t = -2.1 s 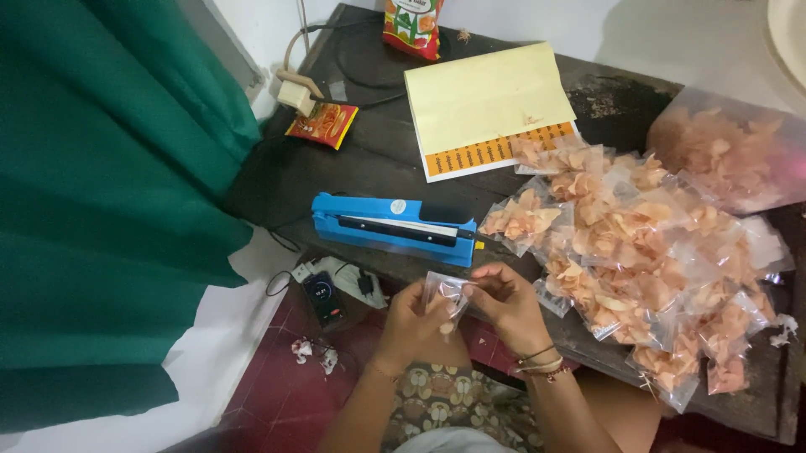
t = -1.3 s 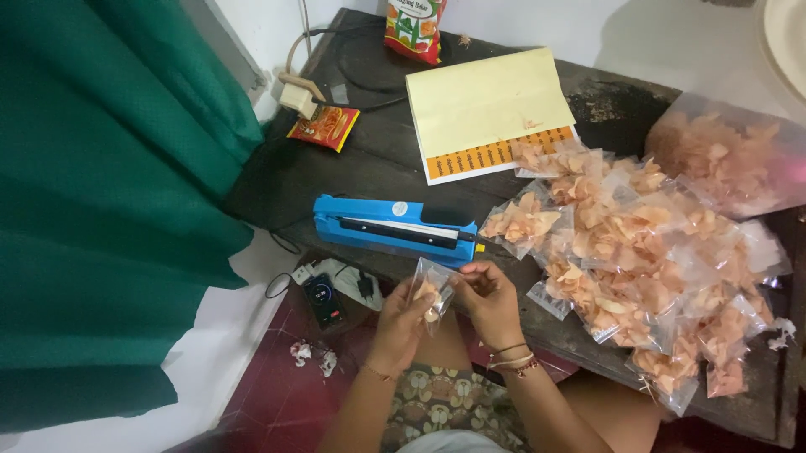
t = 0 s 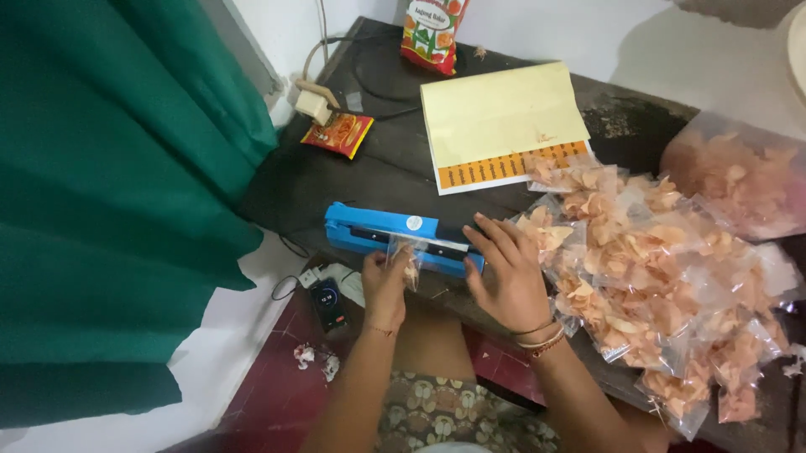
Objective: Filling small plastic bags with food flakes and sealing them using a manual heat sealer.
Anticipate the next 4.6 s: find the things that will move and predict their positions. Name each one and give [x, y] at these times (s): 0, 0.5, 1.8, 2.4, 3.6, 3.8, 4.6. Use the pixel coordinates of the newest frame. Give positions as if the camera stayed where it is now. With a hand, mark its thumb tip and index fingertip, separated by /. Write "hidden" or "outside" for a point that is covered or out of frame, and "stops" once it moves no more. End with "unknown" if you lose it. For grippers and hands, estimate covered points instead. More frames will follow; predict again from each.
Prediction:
small clear bag of flakes: [404, 260] [403, 264] [404, 267] [403, 265] [402, 262] [403, 260] [445, 298]
left hand: [411, 244]/[391, 251] [409, 246]/[390, 250] [415, 282]/[401, 271] [429, 282]/[419, 274] [402, 261]/[404, 258] [400, 265]/[403, 260] [431, 314]/[438, 294]
right hand: [468, 258]/[462, 228] [482, 270]/[466, 240] [457, 274]/[473, 248] [455, 267]/[471, 248] [525, 287]/[531, 252] [529, 297]/[533, 267] [494, 307]/[491, 283]

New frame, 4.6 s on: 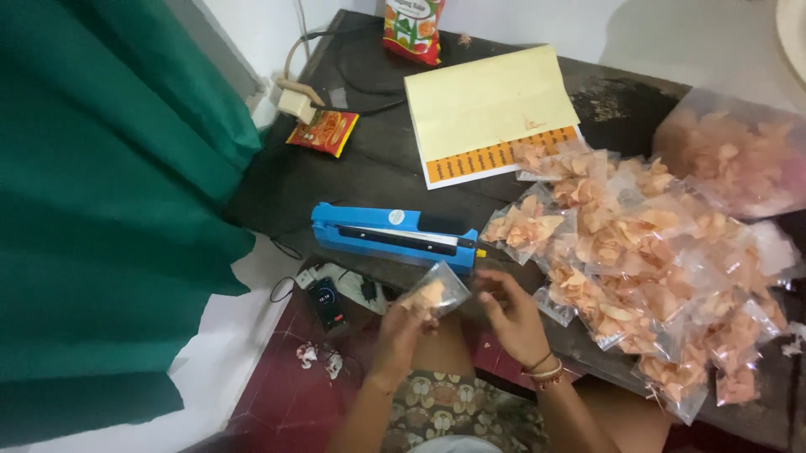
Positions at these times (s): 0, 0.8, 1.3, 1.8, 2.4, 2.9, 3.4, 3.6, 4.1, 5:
blue heat sealer: [394, 237] [394, 237] [393, 240] [367, 231] [317, 194] stops
left hand: [421, 310]/[427, 289] [425, 300]/[426, 288] [350, 238]/[347, 205] [304, 223]/[323, 199] [258, 185]/[264, 157] [254, 194]/[253, 158] [269, 124]/[267, 130] [284, 141]/[270, 132] [282, 118]/[278, 121] [278, 105]/[284, 78]
right hand: [483, 300]/[479, 276] [657, 277]/[679, 257] [579, 349]/[600, 320] [570, 353]/[587, 321] [633, 373]/[687, 354] [640, 347]/[700, 330] [634, 327]/[690, 309] [634, 322]/[690, 307] [625, 314]/[673, 305] [623, 318]/[673, 306]

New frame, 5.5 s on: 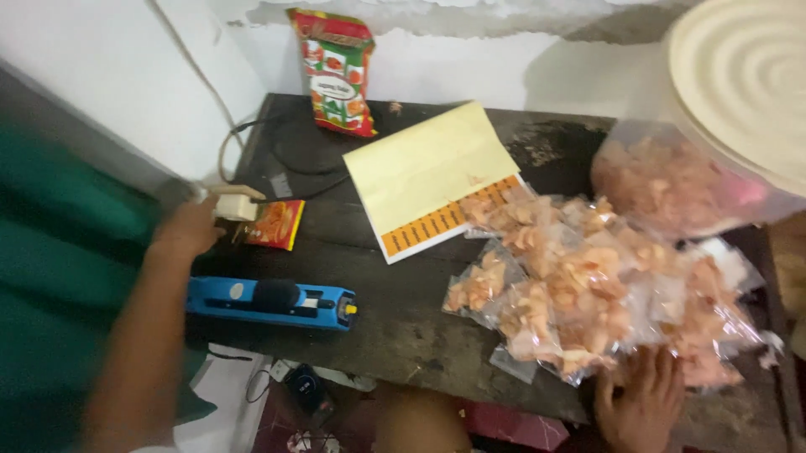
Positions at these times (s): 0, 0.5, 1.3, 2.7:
folded orange label sheet with yellow backing: [433, 180] [433, 180] [437, 175] [388, 131]
pile of small filled flake bags: [592, 287] [592, 287] [587, 282] [471, 218]
left hand: [217, 233]/[216, 202] [330, 282]/[331, 268] [362, 169]/[361, 171] [257, 162]/[209, 129]
right hand: [603, 372]/[648, 349] [611, 385]/[668, 360] [608, 372]/[690, 349] [499, 276]/[554, 234]

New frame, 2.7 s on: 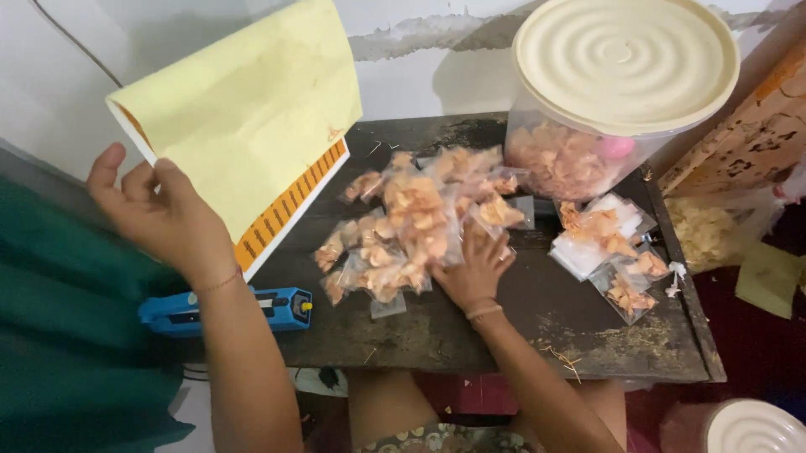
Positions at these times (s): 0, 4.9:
pile of small filled flake bags: [416, 220] [405, 187]
right hand: [428, 262]/[470, 219] [481, 230]/[477, 220]

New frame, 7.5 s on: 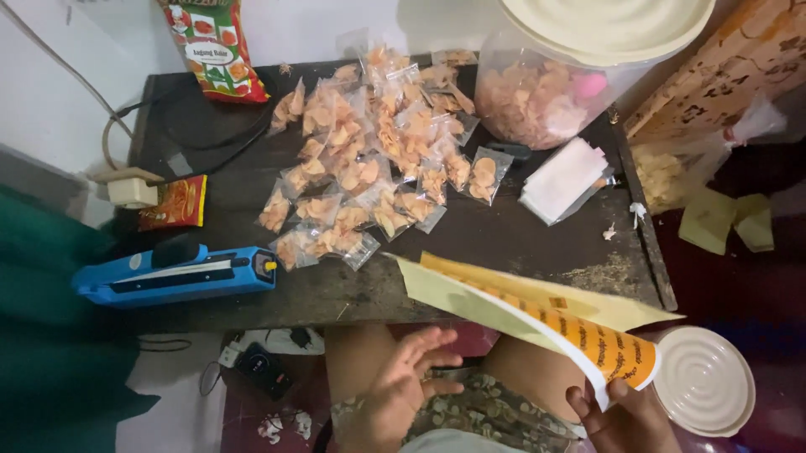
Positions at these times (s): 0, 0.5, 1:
folded orange label sheet with yellow backing: [535, 317] [515, 332] [427, 320]
left hand: [421, 377]/[439, 330] [448, 402]/[442, 347] [390, 376]/[397, 336]

